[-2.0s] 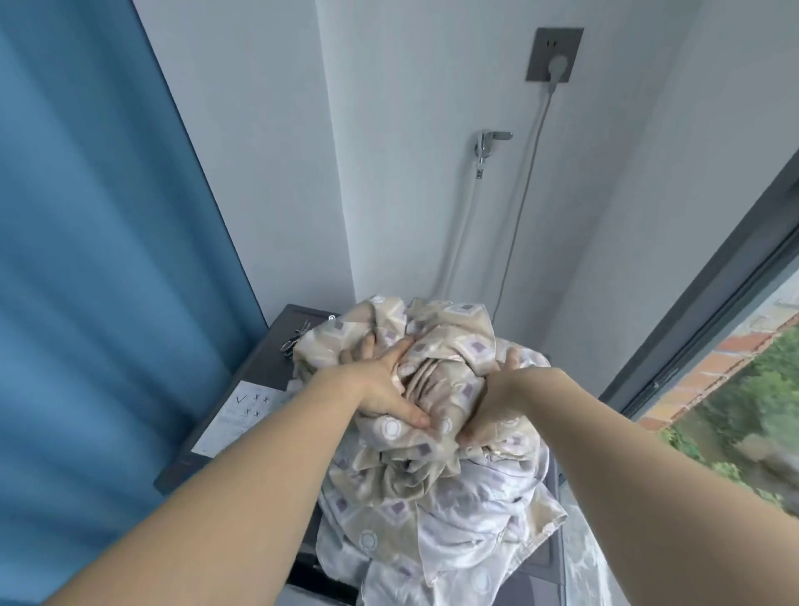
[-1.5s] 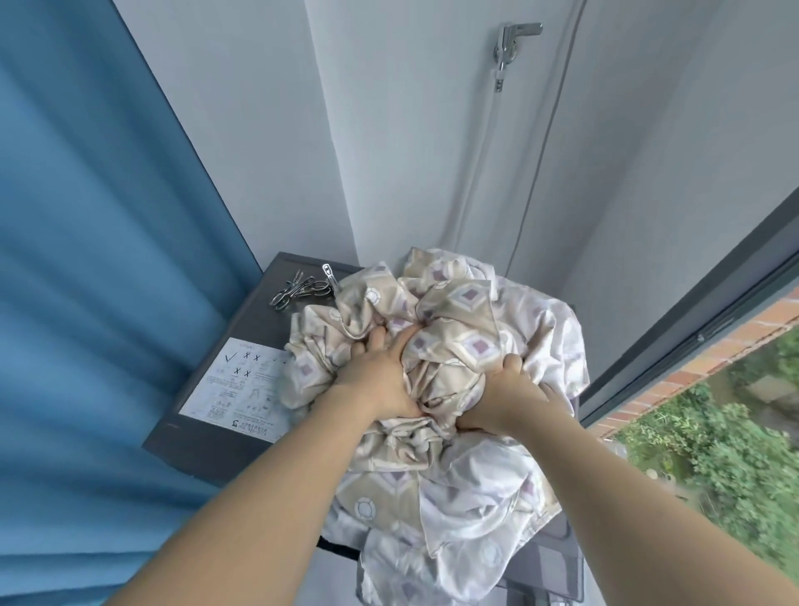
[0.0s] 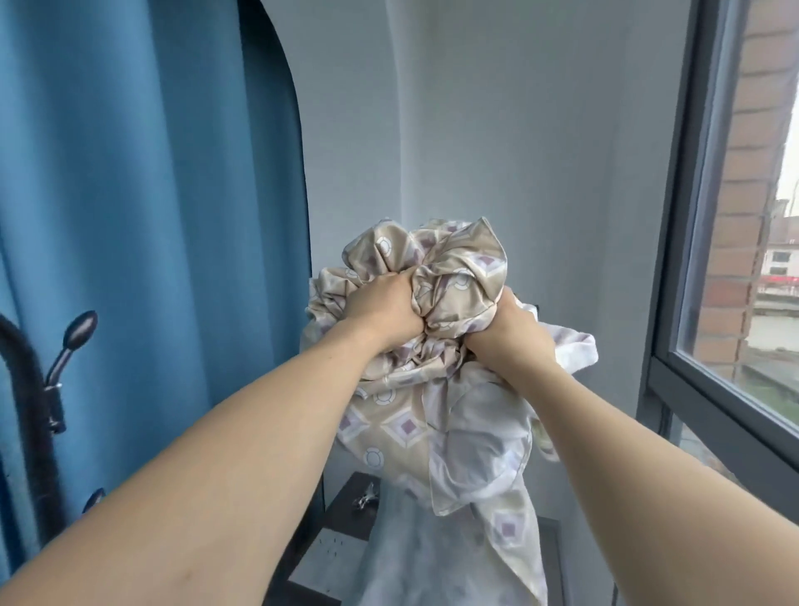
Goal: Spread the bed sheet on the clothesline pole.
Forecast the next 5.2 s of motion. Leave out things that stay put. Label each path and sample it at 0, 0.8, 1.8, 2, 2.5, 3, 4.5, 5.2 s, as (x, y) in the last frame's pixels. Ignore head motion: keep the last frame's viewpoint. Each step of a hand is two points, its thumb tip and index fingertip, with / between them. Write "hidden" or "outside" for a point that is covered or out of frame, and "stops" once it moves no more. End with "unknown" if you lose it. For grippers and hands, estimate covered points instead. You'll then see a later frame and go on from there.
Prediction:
beige patterned bed sheet: (443, 375) (287, 35) outside outside (66, 108) outside hidden hidden
left hand: (414, 314)/(427, 278) outside outside outside outside unknown
right hand: (466, 323)/(485, 299) outside outside/(49, 93) outside/(132, 130) (192, 185)/(193, 186) outside outside outside

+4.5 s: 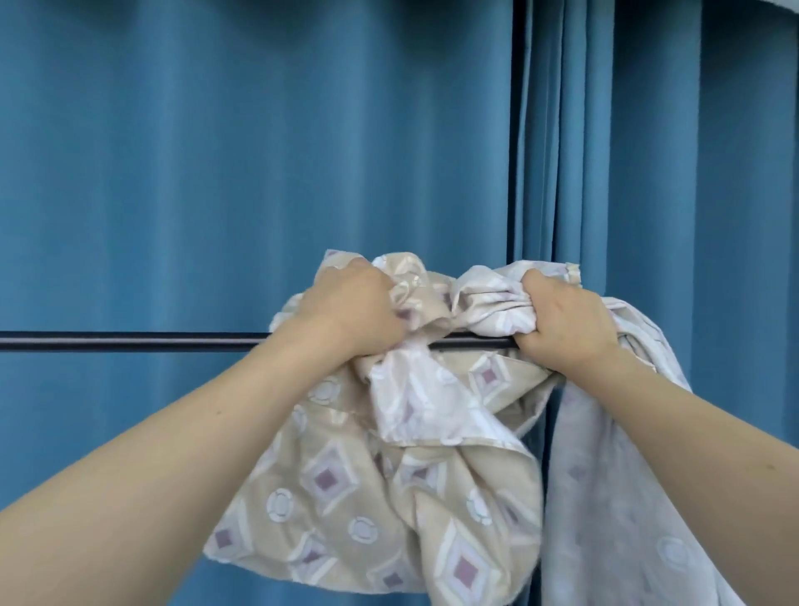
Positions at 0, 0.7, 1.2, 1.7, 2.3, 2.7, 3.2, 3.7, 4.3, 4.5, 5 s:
beige patterned bed sheet: (449, 412) (436, 406) (440, 409) (415, 422) (406, 401) (412, 396) (407, 412) (350, 432) (278, 414) (252, 420) (240, 433)
left hand: (399, 306)/(383, 308) (411, 286)/(358, 298) (339, 239)/(345, 266) (346, 328)/(321, 324) (307, 367)/(294, 382) (389, 354)/(327, 372) (242, 312)/(256, 295) (278, 308)/(251, 311) (118, 234)/(114, 222) (214, 258)/(197, 259) (73, 264)/(65, 273)
right hand: (521, 317)/(536, 302) (524, 325)/(525, 278) (527, 319)/(530, 298) (496, 345)/(522, 311) (477, 326)/(481, 315) (477, 338)/(485, 327) (488, 337)/(505, 335) (429, 378)/(425, 312) (332, 373)/(339, 308) (329, 357)/(349, 343) (326, 353)/(342, 339)

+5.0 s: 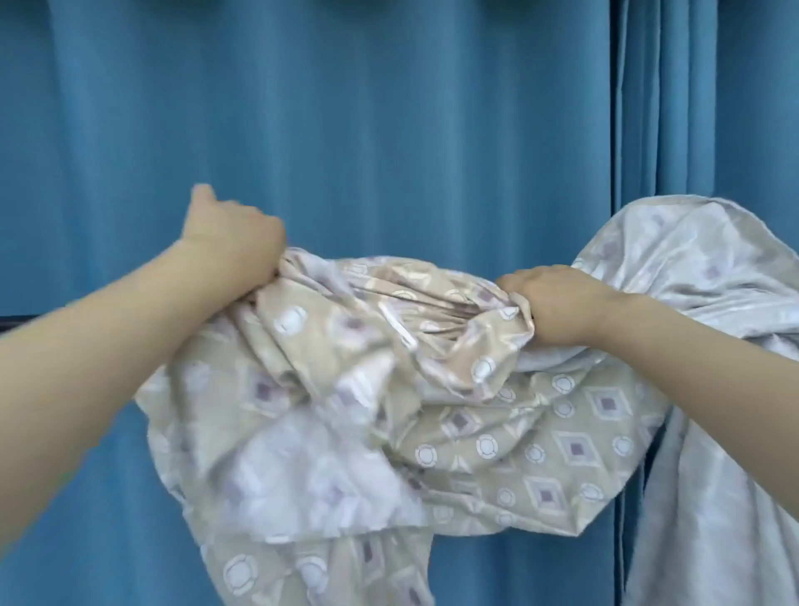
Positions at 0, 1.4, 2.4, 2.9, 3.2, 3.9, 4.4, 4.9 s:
beige patterned bed sheet: (431, 394) (579, 426) (615, 426) (671, 392) (645, 403) (636, 423) (710, 408) (657, 397)
left hand: (265, 248)/(258, 258) (689, 303)/(692, 269) (722, 280)/(695, 285) (672, 224)/(690, 221) (643, 212)/(660, 212) (690, 218)/(697, 225) (751, 229)/(706, 251) (740, 283)/(683, 269)
right hand: (493, 316)/(502, 303) (723, 353)/(773, 337) (742, 389)/(769, 389) outside (777, 308)/(784, 338) (749, 410)/(701, 399) outside (768, 286)/(779, 291)

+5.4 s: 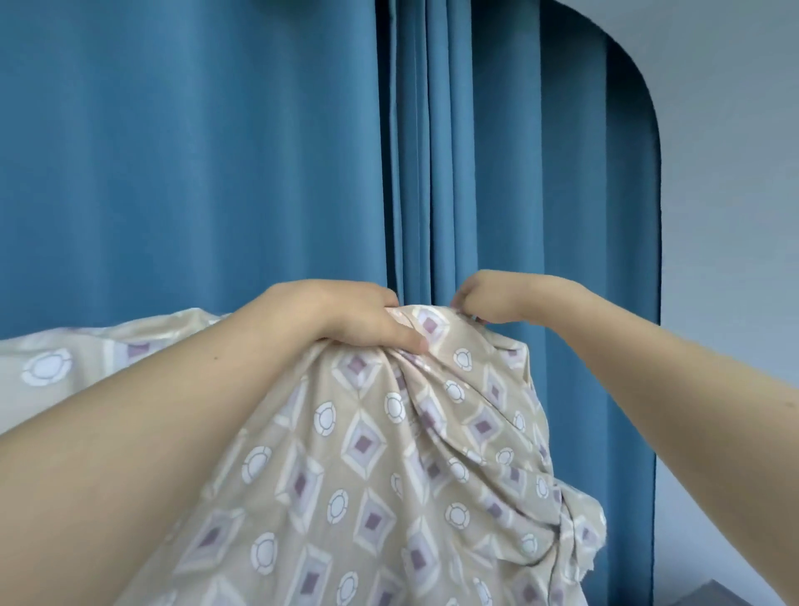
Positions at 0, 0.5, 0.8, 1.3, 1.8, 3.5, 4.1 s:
beige patterned bed sheet: (350, 462) (89, 521) outside outside outside hidden hidden
left hand: (435, 347)/(400, 330) (114, 334)/(108, 308) outside outside outside unknown
right hand: (467, 310)/(460, 319) (170, 297)/(207, 338) outside outside outside outside unknown

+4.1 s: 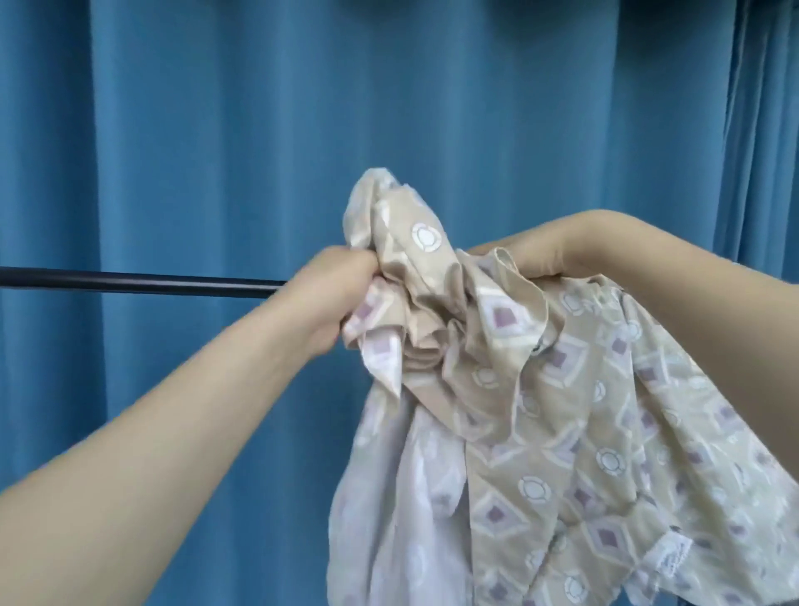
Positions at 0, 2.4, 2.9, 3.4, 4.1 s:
beige patterned bed sheet: (531, 419) (669, 375) (643, 411) (690, 432) (709, 447)
left hand: (383, 275)/(389, 282) (459, 148)/(438, 158) (514, 268)/(511, 270) (596, 336)/(569, 327) (603, 368)/(603, 368)
right hand: (467, 320)/(464, 320) (639, 266)/(612, 243) (596, 278)/(573, 282) (632, 286)/(637, 301) (636, 283)/(631, 299)

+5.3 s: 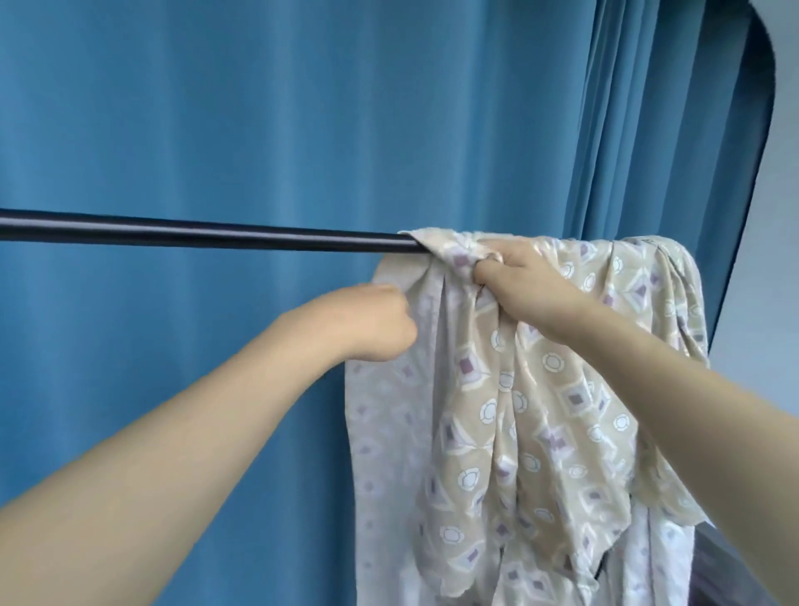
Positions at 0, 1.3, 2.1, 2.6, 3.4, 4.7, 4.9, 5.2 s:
beige patterned bed sheet: (531, 419) (458, 406) (446, 380) (438, 388) (460, 376) (375, 387) (346, 390) (354, 402)
left hand: (384, 324)/(387, 337) (307, 399)/(299, 420) (322, 154)/(316, 209) (356, 237)/(332, 212) (393, 224)/(368, 204) (55, 166)/(69, 229) outside (62, 295)/(85, 317)
right hand: (473, 266)/(469, 279) (463, 214)/(465, 252) (420, 209)/(430, 249) (416, 215)/(420, 238) (454, 216)/(449, 241) (271, 219)/(307, 242) (268, 228)/(283, 219) (258, 231)/(304, 246)

